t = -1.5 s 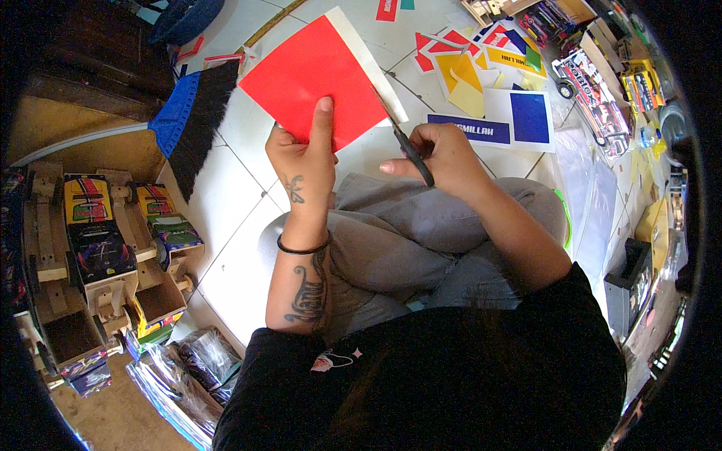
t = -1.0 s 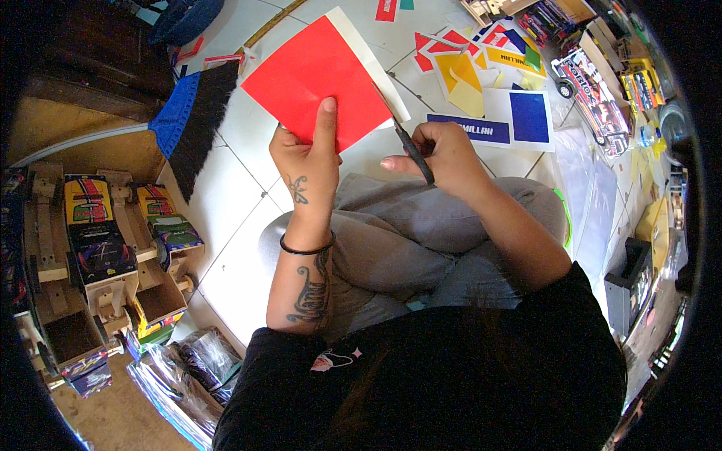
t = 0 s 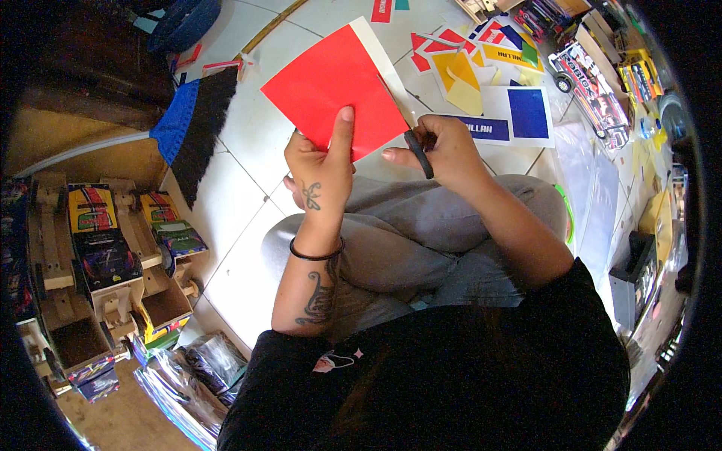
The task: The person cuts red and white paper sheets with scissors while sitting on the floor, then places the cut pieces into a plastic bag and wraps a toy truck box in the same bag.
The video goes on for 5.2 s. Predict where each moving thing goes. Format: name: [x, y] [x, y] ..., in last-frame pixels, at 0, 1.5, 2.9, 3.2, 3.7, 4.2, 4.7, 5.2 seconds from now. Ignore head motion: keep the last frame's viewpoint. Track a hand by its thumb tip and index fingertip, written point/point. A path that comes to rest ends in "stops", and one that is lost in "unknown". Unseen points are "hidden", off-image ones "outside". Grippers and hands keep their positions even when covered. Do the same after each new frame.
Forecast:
black-handled scissors: [407, 130] [422, 128] [434, 124] [433, 118] [434, 113] [432, 103] [460, 90] [459, 83]
red sticker sheet with yellow backing: [336, 94] [361, 99] [384, 114] [385, 109] [385, 110] [382, 109] [400, 110] [394, 118]
white paper strip: [384, 65] [405, 70] [425, 79] [425, 75] [425, 76] [435, 170] stops
left hand: [346, 109]/[345, 116] [372, 117]/[367, 123] [392, 132]/[390, 134] [394, 129]/[391, 133] [393, 126]/[390, 131] [385, 125]/[387, 135] [357, 108]/[356, 89] [366, 122]/[366, 120]
right hand: [387, 161]/[421, 152] [400, 148]/[423, 137] [420, 137]/[431, 134] [417, 132]/[431, 131] [421, 129]/[431, 129] [420, 123]/[433, 123] [435, 116]/[435, 81] [433, 111]/[434, 82]

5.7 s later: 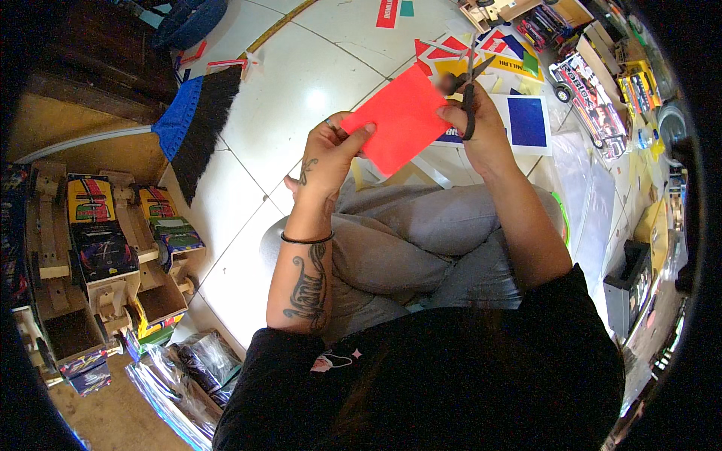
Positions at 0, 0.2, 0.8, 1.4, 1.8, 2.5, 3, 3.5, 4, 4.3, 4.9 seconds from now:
black-handled scissors: [468, 88] [470, 88] [464, 100] [426, 144] [436, 131] [416, 130] [424, 127] [432, 125] [437, 120] [452, 97] [464, 90]
red sticker sheet with yellow backing: [399, 118] [419, 138] [403, 101] [382, 120] [387, 125] [388, 127] [391, 127] [391, 125] [394, 122] [396, 120] [393, 110]
left hand: [373, 129]/[372, 125] [403, 157]/[404, 155] [366, 119]/[378, 106] [365, 116]/[388, 109] [372, 117]/[389, 110] [373, 120]/[395, 123] [372, 120]/[393, 120] [370, 117]/[393, 117] [372, 116]/[392, 109] [365, 114]/[387, 106] [367, 117]/[372, 115]
right hand: [442, 110]/[443, 84] [442, 107]/[448, 81] [435, 109]/[461, 78] [398, 158]/[406, 110] [411, 131]/[427, 93] [403, 136]/[415, 97] unknown

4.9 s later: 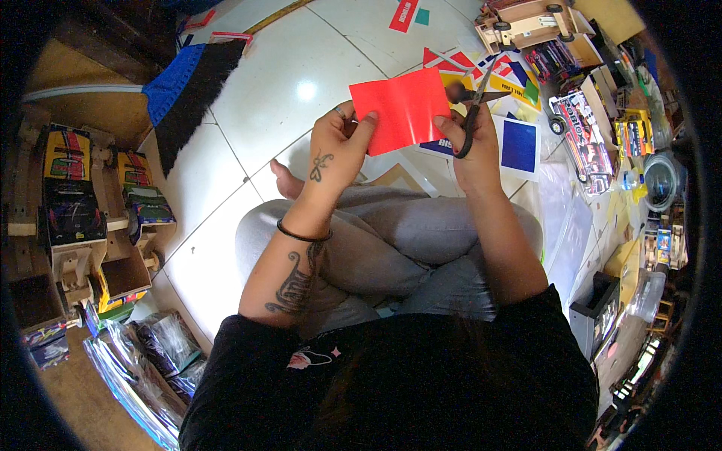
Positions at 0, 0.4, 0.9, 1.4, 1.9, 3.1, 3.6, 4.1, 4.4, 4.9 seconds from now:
black-handled scissors: [474, 105] [421, 132] [389, 151] [391, 149] [394, 147] [396, 145] [398, 142] [400, 140] [402, 139] [406, 138]
red sticker sheet with yellow backing: [400, 110] [343, 89] [356, 91] [360, 91] [363, 90] [368, 88] [374, 90] [380, 94] [382, 95] [387, 103]
left hand: [374, 112]/[378, 112] [326, 97]/[327, 101] [337, 97]/[336, 102] [342, 99]/[343, 106] [344, 98]/[347, 105] [346, 100]/[346, 105] [353, 103]/[353, 107] [359, 103]/[358, 108] [361, 105]/[361, 110] [370, 107]/[370, 115]
right hand: [435, 120]/[453, 91] [399, 146]/[406, 143] [374, 182]/[404, 180] [374, 178]/[403, 180] [375, 174]/[405, 180] [378, 172]/[411, 175] [380, 169]/[411, 169] stops

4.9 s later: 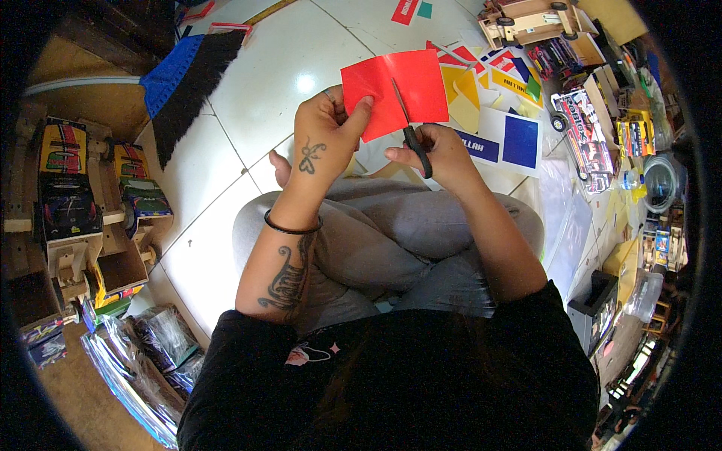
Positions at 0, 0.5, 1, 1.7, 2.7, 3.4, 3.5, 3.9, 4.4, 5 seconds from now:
black-handled scissors: [408, 130] [409, 130] [416, 130] [423, 125] [422, 122] [415, 120] [415, 120] [415, 119] [493, 86] [404, 117]
red sticker sheet with yellow backing: [390, 94] [389, 93] [391, 98] [394, 110] [389, 110] [373, 109] [372, 110] [370, 110] [344, 98] [362, 109]
small red sticker piece: hidden hidden hidden hidden hidden [432, 100] [432, 101] [431, 97] [416, 133] [416, 133]
left hand: [373, 98]/[372, 106] [375, 100]/[374, 108] [381, 104]/[381, 113] [389, 111]/[389, 120] [387, 113]/[387, 120] [370, 103]/[373, 113] [371, 102]/[373, 114] [369, 101]/[370, 113] [338, 97]/[341, 101] [354, 97]/[357, 108]
right hand: [386, 158]/[416, 159] [385, 156]/[416, 159] [388, 151]/[419, 157] [394, 148]/[403, 117] [395, 149]/[407, 119] [401, 142]/[412, 127] [401, 141]/[412, 127] [400, 146]/[416, 139] [469, 87]/[468, 92] [414, 131]/[413, 108]

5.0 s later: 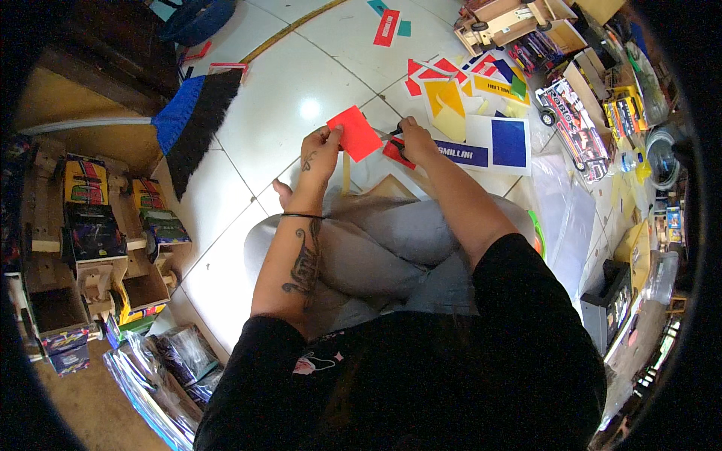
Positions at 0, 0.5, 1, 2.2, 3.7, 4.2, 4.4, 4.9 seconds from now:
black-handled scissors: [395, 135] [394, 133] [398, 96] [417, 32] [459, 81] [471, 77] [482, 82] [459, 87]
red sticker sheet with yellow backing: [354, 133] [346, 123] [367, 128] [389, 15] stops
small red sticker piece: [397, 153] [397, 158] [364, 126] hidden hidden hidden hidden hidden
left hand: [340, 124]/[345, 134] [330, 119]/[335, 124] [342, 123]/[355, 128] [346, 129]/[343, 119] [375, 146]/[367, 136] [375, 145]/[368, 132] [376, 151]/[367, 134] [379, 154]/[369, 136]
right hand: [406, 147]/[402, 126] [403, 145]/[403, 126] [384, 113]/[391, 96] [404, 33]/[405, 38] [460, 93]/[467, 79] [469, 86]/[474, 77] [478, 95]/[482, 83] [458, 96]/[470, 84]

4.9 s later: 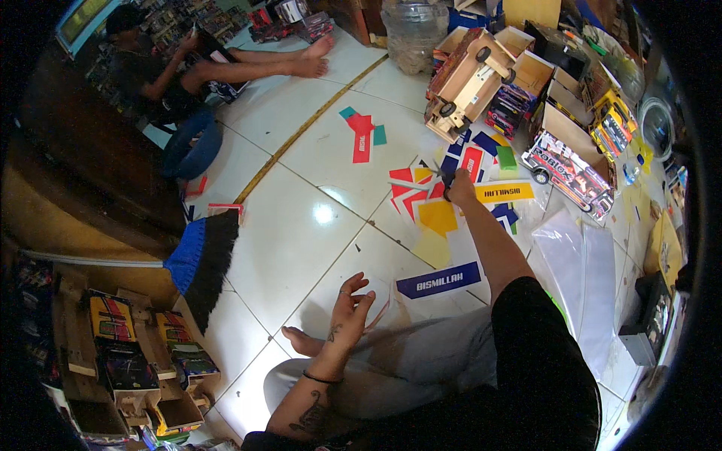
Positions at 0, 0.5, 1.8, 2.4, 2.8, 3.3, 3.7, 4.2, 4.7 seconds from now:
black-handled scissors: [447, 179] [515, 139] [486, 216] [477, 222] [486, 214] [488, 211] [430, 242] [393, 294] [412, 244]
white sheet with red square: [438, 191] [484, 148] [423, 269] [506, 249] stops
yellow square sticker sheet: [423, 176] [468, 169] [453, 198] stops
red BISMILLAH sticker sheet: [404, 195] [404, 195] [404, 195] [409, 202] [412, 221] [352, 218] [331, 338] [297, 383] [324, 289]
left hand: [373, 295]/[361, 275] [366, 293]/[355, 273] [409, 282]/[412, 287] [402, 242]/[398, 223] [406, 246]/[388, 227] [325, 253]/[326, 247] [273, 389]/[276, 383] [194, 420]/[189, 389] [314, 291]/[309, 288]
right hand: [448, 189]/[457, 172] [500, 148]/[503, 133] [470, 227]/[476, 210] [466, 239]/[479, 224] [472, 225]/[484, 216] [474, 222]/[486, 213] [415, 270]/[421, 256] [371, 332]/[371, 297] [402, 267]/[410, 231]

